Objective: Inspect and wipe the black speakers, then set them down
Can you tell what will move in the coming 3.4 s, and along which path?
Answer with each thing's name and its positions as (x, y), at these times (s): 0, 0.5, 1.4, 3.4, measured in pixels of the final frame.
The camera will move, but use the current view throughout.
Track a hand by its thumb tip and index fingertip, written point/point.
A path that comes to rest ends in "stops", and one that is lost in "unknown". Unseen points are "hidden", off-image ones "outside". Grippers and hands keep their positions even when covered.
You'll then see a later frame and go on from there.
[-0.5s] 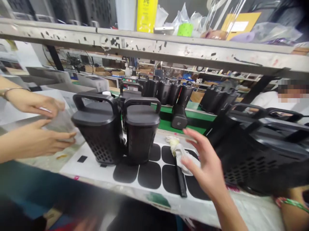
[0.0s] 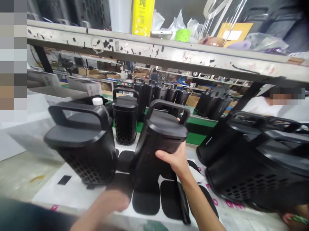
black speaker with carry handle: (158, 148) (181, 126) (169, 130) (179, 107)
right hand: (155, 150)/(175, 120) (199, 104)/(186, 107) (181, 108)/(181, 108) unknown

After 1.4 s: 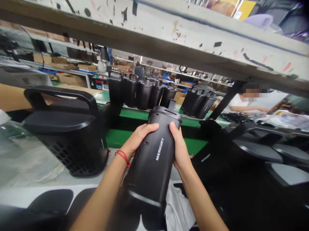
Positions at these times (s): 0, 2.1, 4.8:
black speaker with carry handle: (154, 160) (172, 144) (147, 131)
left hand: (159, 124)/(161, 131) (172, 124)/(165, 101) unknown

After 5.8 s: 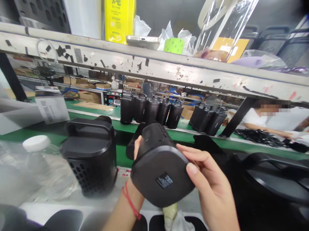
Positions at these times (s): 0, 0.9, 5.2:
black speaker with carry handle: (159, 166) (153, 153) outside
left hand: (150, 132)/(170, 143) (151, 131)/(145, 126) outside/(261, 209)
right hand: (187, 162)/(181, 158) (181, 151)/(170, 142) unknown

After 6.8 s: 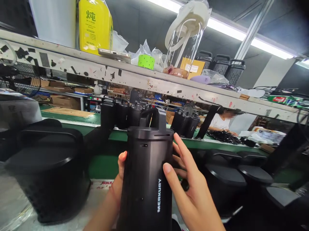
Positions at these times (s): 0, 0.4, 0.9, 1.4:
black speaker with carry handle: (147, 176) (152, 172) (155, 170) (160, 170)
left hand: (125, 151)/(159, 161) (140, 176)/(155, 157) (150, 183)/(162, 137) (157, 182)/(159, 132)
right hand: (167, 165)/(175, 135) (169, 166)/(181, 135) (169, 178)/(195, 146) (182, 171)/(190, 147)

